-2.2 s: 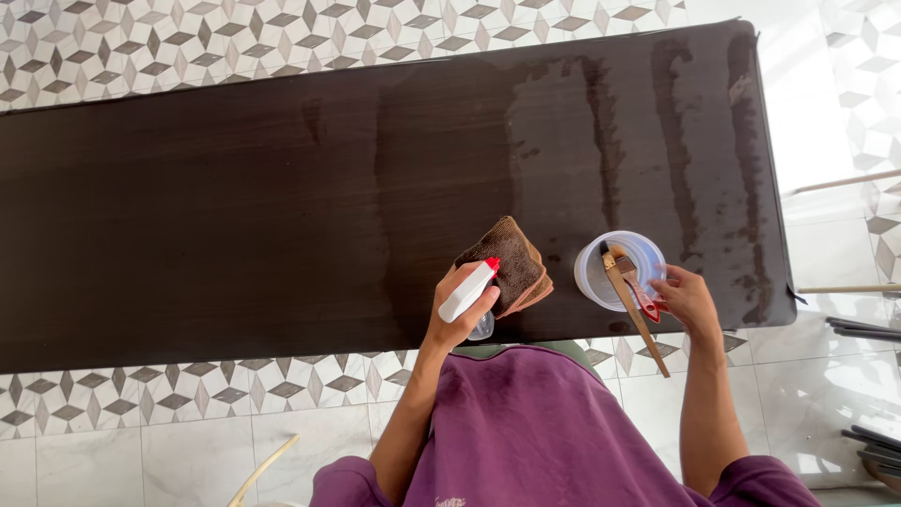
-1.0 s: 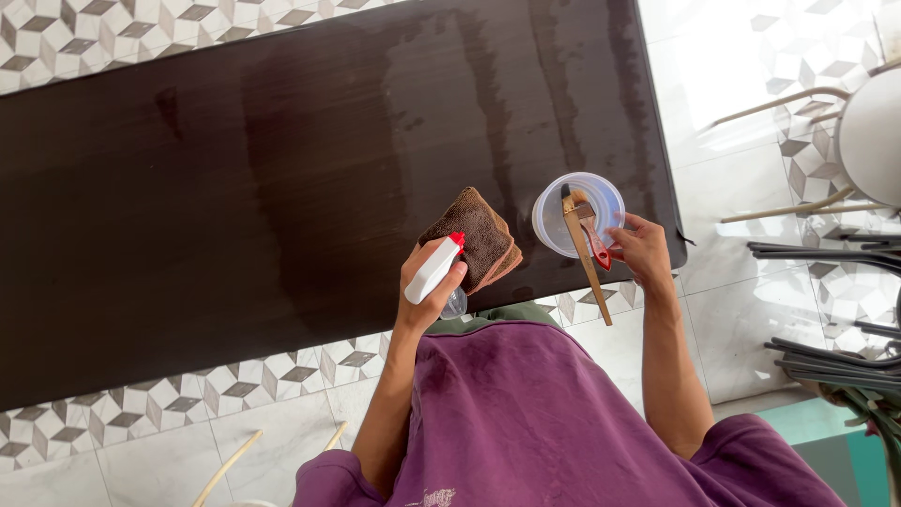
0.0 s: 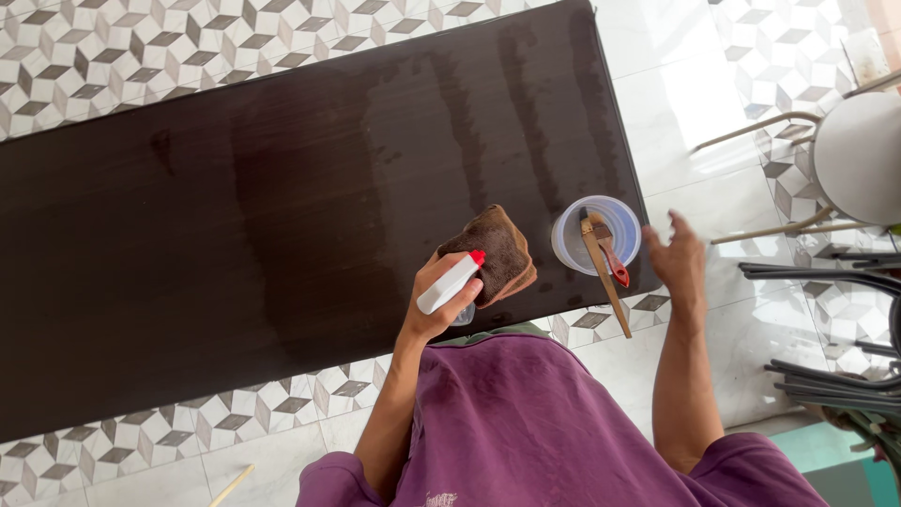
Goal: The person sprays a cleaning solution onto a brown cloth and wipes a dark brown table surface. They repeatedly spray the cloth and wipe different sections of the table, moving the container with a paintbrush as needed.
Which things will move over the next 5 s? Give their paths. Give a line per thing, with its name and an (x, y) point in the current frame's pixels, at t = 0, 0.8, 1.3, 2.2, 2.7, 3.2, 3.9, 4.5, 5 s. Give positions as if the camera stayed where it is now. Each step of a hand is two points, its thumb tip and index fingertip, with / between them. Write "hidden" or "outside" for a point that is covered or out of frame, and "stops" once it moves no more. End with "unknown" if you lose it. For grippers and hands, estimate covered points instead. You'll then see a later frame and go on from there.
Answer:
white spray bottle with red nozzle: (450, 287) (447, 286) (444, 276) (444, 281) (441, 279) (437, 280) (437, 281) (427, 274) (408, 271)
folded brown cloth: (494, 253) (493, 258) (486, 248) (502, 210) (496, 214) (492, 218) (492, 220) (505, 204) (527, 229)
left hand: (479, 282)/(476, 262) (477, 281)/(476, 259) (468, 270)/(459, 247) (466, 274)/(468, 268) (465, 268)/(466, 261) (460, 266)/(463, 259) (460, 266)/(462, 259) (449, 265)/(453, 250) (431, 259)/(433, 243)
right hand: (645, 227)/(670, 211) (514, 271)/(484, 233) (490, 246)/(477, 221) (525, 189)/(505, 182) (522, 190)/(498, 186) (518, 195)/(491, 189) (515, 196)/(491, 190) (532, 181)/(509, 177) (530, 222)/(533, 205)

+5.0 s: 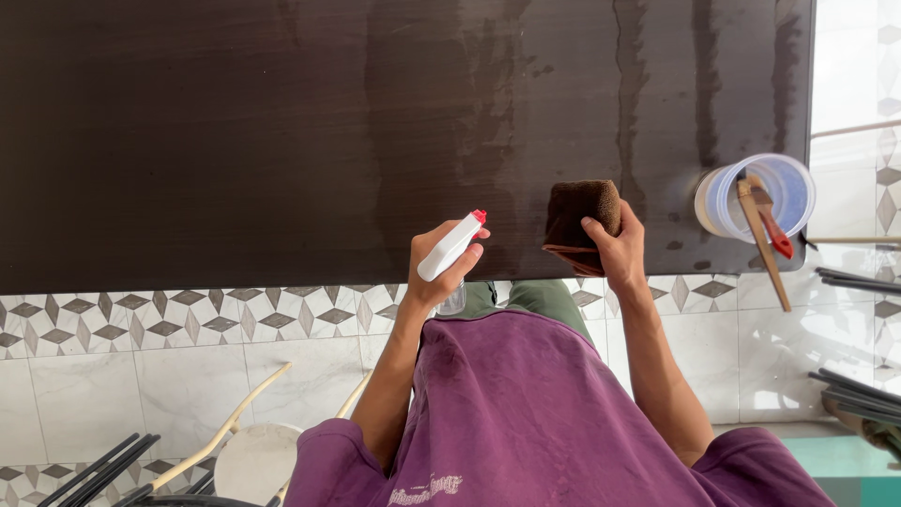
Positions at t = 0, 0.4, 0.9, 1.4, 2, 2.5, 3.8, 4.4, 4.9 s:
folded brown cloth: (580, 224) (580, 210) (552, 219) (535, 205) (527, 220) (533, 191) (510, 201) (533, 182) (517, 199)
left hand: (477, 246)/(482, 229) (484, 245)/(489, 228) (482, 244)/(485, 228) (463, 247)/(464, 229) (463, 244)/(465, 227) (458, 244)/(460, 228) (464, 241)/(464, 221) (459, 245)/(459, 227) (462, 234)/(460, 215)
right hand: (585, 218)/(592, 199) (577, 233)/(591, 199) (537, 245)/(555, 211) (514, 216)/(532, 184) (513, 246)/(522, 213) (508, 193)/(539, 163) (487, 220)/(500, 181) (509, 190)/(528, 156) (496, 218)/(506, 182)

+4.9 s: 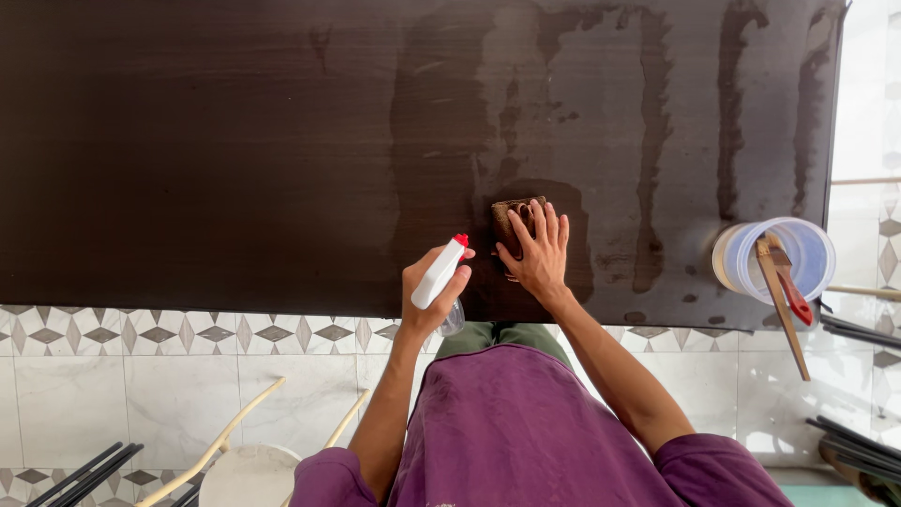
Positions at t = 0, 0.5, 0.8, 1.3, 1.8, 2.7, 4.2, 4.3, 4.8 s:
white spray bottle with red nozzle: (441, 279) (449, 267) (453, 265) (451, 261) (440, 261) (427, 254) (391, 221) stops
folded brown cloth: (522, 228) (546, 183) (522, 183) (556, 195) (526, 181) (519, 155) (499, 114) (499, 100) (461, 91)
left hand: (465, 268)/(464, 248) (476, 259)/(467, 234) (482, 253)/(467, 227) (481, 252)/(462, 224) (469, 248)/(452, 224) (455, 239)/(441, 215) (416, 209)/(406, 189) stops
right hand: (500, 245)/(512, 211) (523, 190)/(549, 157) (488, 204)/(511, 163) (537, 207)/(558, 174) (500, 197)/(517, 158) (491, 168)/(511, 129) (480, 132)/(496, 90) (477, 115)/(496, 74) (445, 113)/(453, 68)

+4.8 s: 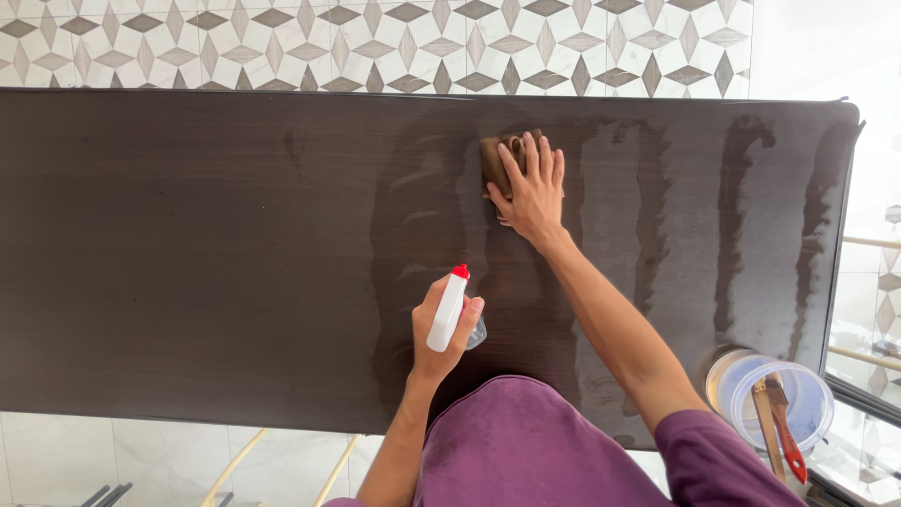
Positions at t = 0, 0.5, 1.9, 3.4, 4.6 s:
white spray bottle with red nozzle: (450, 313) (442, 310) (432, 313) (433, 337) (434, 352)
folded brown cloth: (510, 166) (549, 132) (524, 127) (518, 220) (504, 206)
left hand: (477, 299)/(464, 276) (469, 295)/(455, 273) (457, 296)/(443, 274) (458, 319)/(444, 298) (460, 337)/(444, 312)
right hand: (491, 186)/(503, 145) (526, 144)/(548, 107) (496, 140)/(516, 101) (500, 233)/(507, 198) (488, 228)/(492, 191)

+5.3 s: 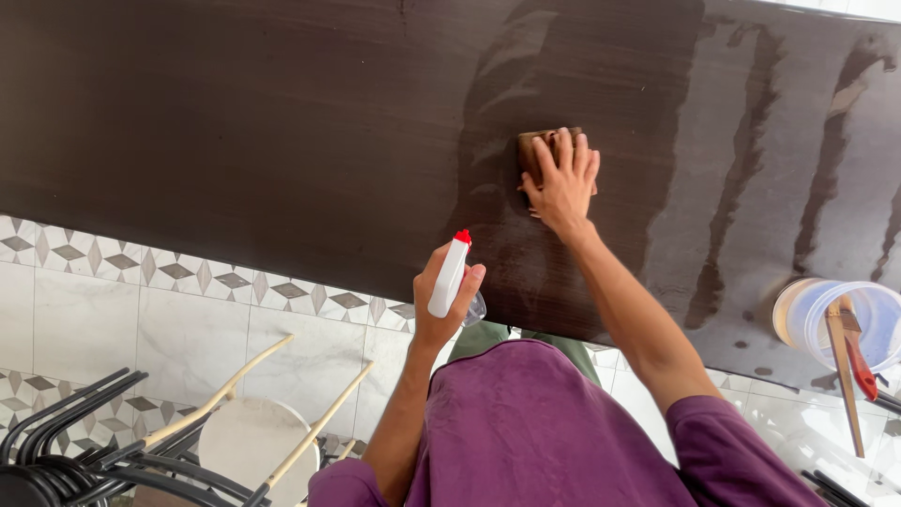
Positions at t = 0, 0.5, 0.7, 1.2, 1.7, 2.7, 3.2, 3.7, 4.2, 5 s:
white spray bottle with red nozzle: (452, 279) (445, 276) (443, 275) (436, 279) (435, 289) (455, 302) (470, 313) (507, 304) (541, 301) (554, 297)
folded brown cloth: (550, 161) (508, 211) (526, 203) (498, 204) (532, 185) (504, 239) (523, 280) (576, 283) (600, 289) (609, 290)
left hand: (478, 265)/(465, 241) (471, 262)/(457, 240) (467, 262)/(455, 241) (459, 267)/(447, 246) (459, 274)/(445, 251) (481, 290)/(468, 265) (497, 304)/(483, 277) (537, 301)/(526, 274) (577, 298)/(561, 265) (591, 293)/(573, 259)
right hand: (525, 175)/(538, 137) (495, 234)/(496, 197) (510, 217)/(518, 183) (482, 225)/(485, 190) (510, 198)/(520, 163) (483, 269)/(490, 229) (522, 312)/(500, 285) (589, 280)/(580, 245) (637, 276)/(596, 258) (621, 325)/(629, 261)

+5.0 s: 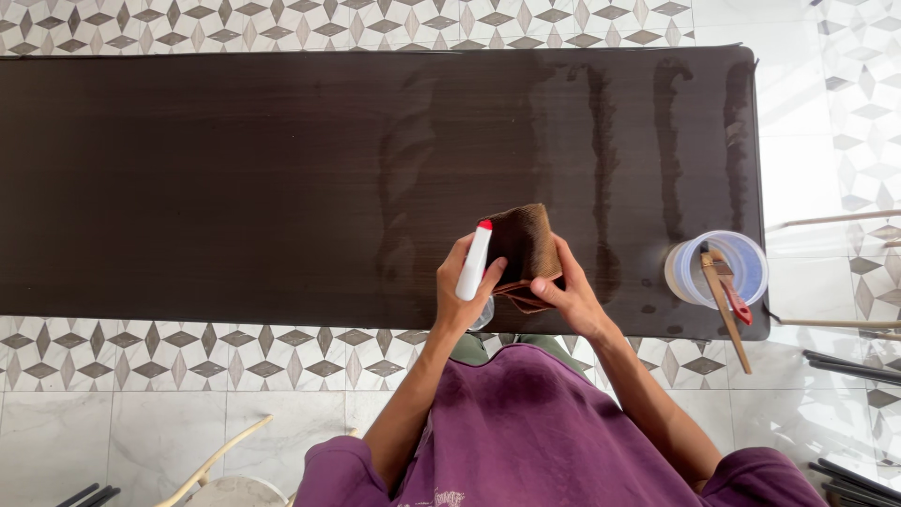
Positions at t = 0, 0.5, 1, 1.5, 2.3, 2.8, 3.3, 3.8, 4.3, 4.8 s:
white spray bottle with red nozzle: (474, 268) (490, 257) (498, 280) (493, 282) (496, 292) (477, 277) (448, 265) stops
folded brown cloth: (521, 255) (556, 226) (567, 214) (572, 216) (577, 227) (579, 218) (562, 242) (555, 229) (544, 241) (548, 243)
left hand: (504, 258)/(485, 233) (520, 248)/(508, 221) (524, 279)/(532, 268) (517, 281)/(525, 271) (518, 292)/(525, 280) (502, 273)/(508, 256) (470, 254)/(469, 236) stops
right hand: (533, 282)/(537, 232) (565, 239)/(572, 209) (589, 228)/(585, 194) (597, 228)/(592, 194) (601, 238)/(600, 203) (593, 230)/(602, 196) (571, 248)/(579, 219) (555, 249)/(567, 216) (516, 272)/(546, 238) (522, 248)/(543, 223)

